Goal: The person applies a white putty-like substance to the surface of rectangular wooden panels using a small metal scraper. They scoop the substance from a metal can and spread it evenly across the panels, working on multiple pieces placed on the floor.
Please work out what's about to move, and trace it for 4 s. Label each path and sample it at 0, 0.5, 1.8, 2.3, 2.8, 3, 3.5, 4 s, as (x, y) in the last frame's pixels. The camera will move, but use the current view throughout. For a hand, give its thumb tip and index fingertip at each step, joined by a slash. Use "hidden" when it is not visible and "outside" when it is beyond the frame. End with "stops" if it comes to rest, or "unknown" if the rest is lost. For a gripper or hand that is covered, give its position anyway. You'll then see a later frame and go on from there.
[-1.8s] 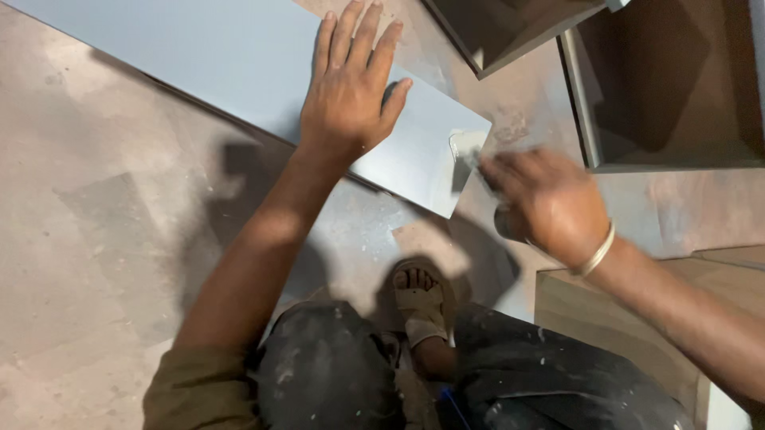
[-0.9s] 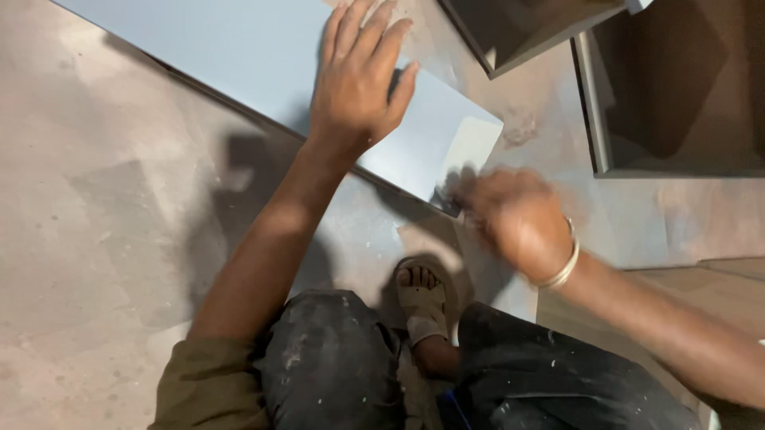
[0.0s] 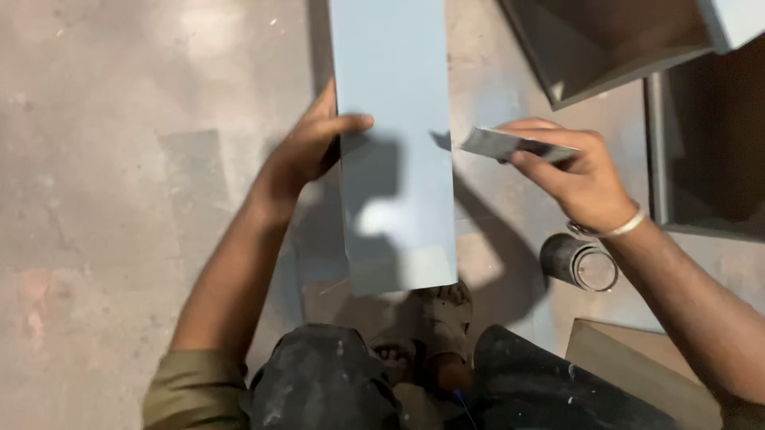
small metal scraper: (516, 146) (453, 226) (445, 244) (462, 304) (437, 121) (466, 204) (436, 187) (427, 58)
narrow blue-grey wooden drawer box: (393, 119) (375, 136) stops
left hand: (371, 119)/(368, 67) (346, 124)/(344, 82) (404, 79)/(390, 57) unknown
right hand: (513, 160)/(499, 141) (460, 230)/(424, 222) (452, 256)/(419, 229) (482, 308)/(449, 293) (464, 138)/(420, 127) (480, 203)/(445, 184) (447, 189)/(427, 178) (457, 75)/(414, 60)

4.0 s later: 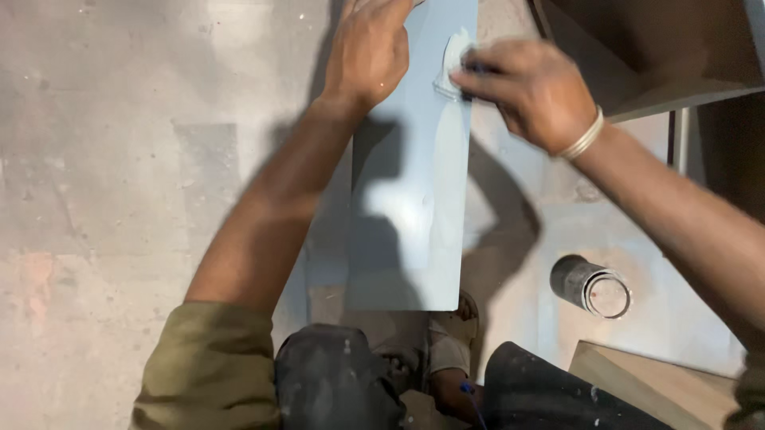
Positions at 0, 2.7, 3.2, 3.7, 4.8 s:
small metal scraper: (466, 79) outside outside outside hidden
left hand: (392, 30)/outside (414, 20)/outside (418, 14)/outside (417, 11)/outside (402, 1)/outside
right hand: (495, 98)/(454, 80) outside outside outside unknown

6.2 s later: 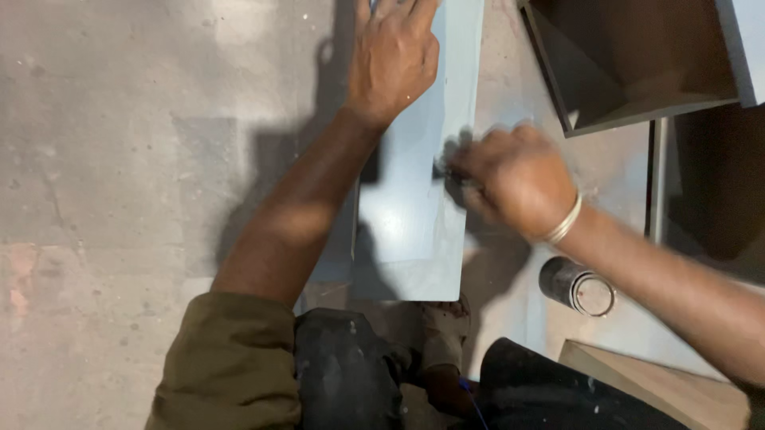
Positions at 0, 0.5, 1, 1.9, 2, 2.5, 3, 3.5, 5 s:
small metal scraper: (460, 165) (533, 244) (648, 109) (531, 91) (535, 111) (531, 93) (528, 97) (611, 184) hidden
narrow blue-grey wooden drawer box: (418, 131) (414, 134) (403, 172) (343, 190) (342, 186) (341, 187) (341, 184) (351, 188) (438, 144)
left hand: (420, 31)/outside (376, 22)/(358, 25) (426, 93)/(410, 109) (456, 86)/(434, 104) (457, 87)/(432, 108) (458, 84)/(430, 102) (459, 80)/(430, 100) (430, 118)/(409, 145) (379, 34)/(406, 61)
right hand: (477, 192)/(459, 164) (537, 255)/(517, 236) (636, 121)/(631, 106) (544, 106)/(532, 77) (541, 126)/(529, 99) (548, 131)/(527, 100) (538, 116)/(524, 88) (604, 193)/(589, 170) unknown

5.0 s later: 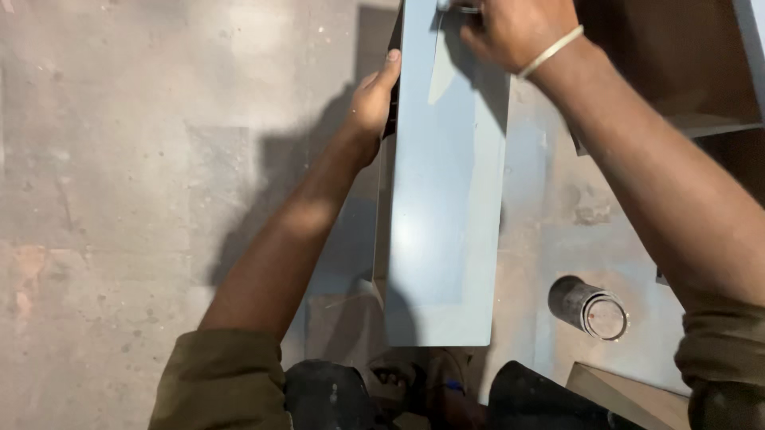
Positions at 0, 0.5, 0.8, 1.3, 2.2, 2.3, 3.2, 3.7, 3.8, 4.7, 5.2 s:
small metal scraper: hidden (454, 148) (451, 259) (437, 200) (491, 118) (486, 95) (511, 276) (483, 216) (487, 285) (524, 244) (509, 283)
narrow blue-grey wooden drawer box: (449, 161) (452, 159) (447, 161) (449, 163) (448, 161) (448, 165) (446, 170) (445, 174) stops
left hand: (395, 53)/(421, 78) (392, 53)/(416, 74) (403, 66)/(420, 77) (402, 64)/(418, 89) (402, 63)/(410, 100) (401, 62)/(412, 97) (399, 64)/(401, 104) (396, 62)/(405, 100) (395, 61)/(401, 100) (394, 64)/(397, 105) (396, 64)/(400, 107)

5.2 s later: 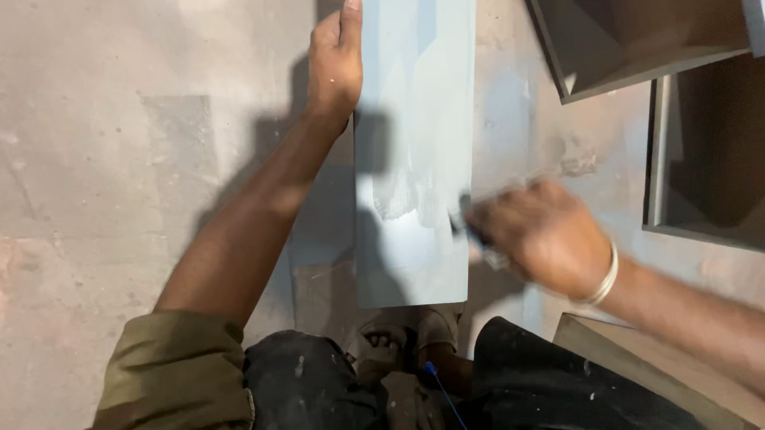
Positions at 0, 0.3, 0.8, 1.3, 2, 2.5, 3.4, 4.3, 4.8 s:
small metal scraper: (484, 235) (548, 210) (563, 147) (646, 162) (732, 269) (657, 307) (587, 259) (581, 287) (622, 279)
narrow blue-grey wooden drawer box: (415, 134) (413, 135) (415, 131) (447, 92) outside (550, 21) stops
round metal can lid: (590, 267) (590, 267) (590, 267) (590, 267) (590, 267) (590, 267) (579, 225) (576, 238) (584, 240)
left hand: (350, 3)/(361, 56) (348, 3)/(364, 51) (358, 143)/(388, 103) (427, 85)/(437, 100) outside (541, 265)/(555, 245) (591, 208)/(581, 221) (595, 224)/(576, 231) (608, 229)/(583, 232)
right hand: (486, 232)/(469, 215) (542, 228)/(518, 214) (564, 154)/(554, 147) (646, 168)/(640, 152) (737, 273)/(737, 260) (661, 309)/(660, 303) (590, 269)/(594, 271) (592, 289)/(597, 292) (625, 297)/(631, 288)

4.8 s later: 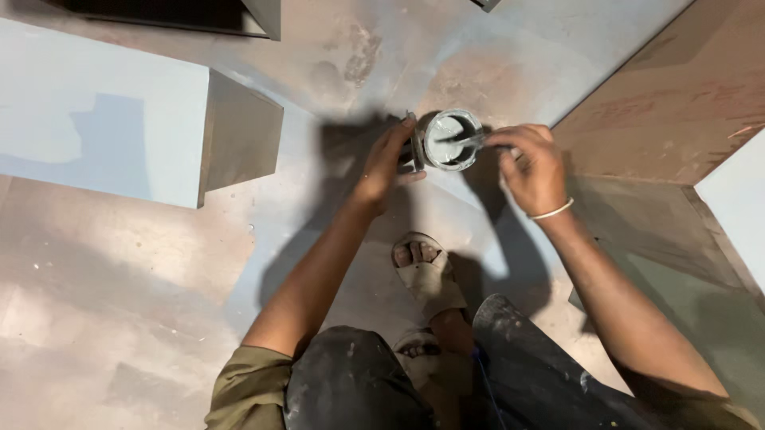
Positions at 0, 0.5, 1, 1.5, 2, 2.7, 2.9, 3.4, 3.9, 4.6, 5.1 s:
small metal scraper: (473, 140) (463, 150) (462, 153) (483, 145) (480, 167) (523, 166) (532, 174) (563, 171) (751, 55) outside outside
metal putty can: (449, 140) (449, 140) (449, 140) (449, 140) (449, 140) (449, 140) (459, 136) (524, 235) (537, 267) (571, 357) (571, 357)
round metal can lid: (414, 142) (410, 142) (410, 143) (410, 142) (412, 144) (468, 135) (478, 133) (546, 238) (568, 288) outside hidden
wide blue-grey wooden drawer box: (485, 4) (485, 4) (485, 4) (485, 4) (485, 4) (485, 4) (485, 4) (485, 4) outside outside (417, 238)
left hand: (407, 123)/(415, 123) (401, 123)/(416, 127) (400, 124)/(415, 127) (399, 123)/(418, 130) (403, 127)/(419, 134) (475, 172)/(477, 110) (467, 172)/(483, 125) (527, 259)/(554, 220) outside (471, 198)/(466, 176) (385, 373)/(389, 346)
right hand: (494, 150)/(488, 138) (485, 175)/(463, 161) (486, 168)/(467, 161) (494, 149)/(490, 138) (489, 162)/(486, 155) (553, 170)/(558, 162) (560, 180)/(566, 170) (609, 172)/(607, 158) outside outside outside

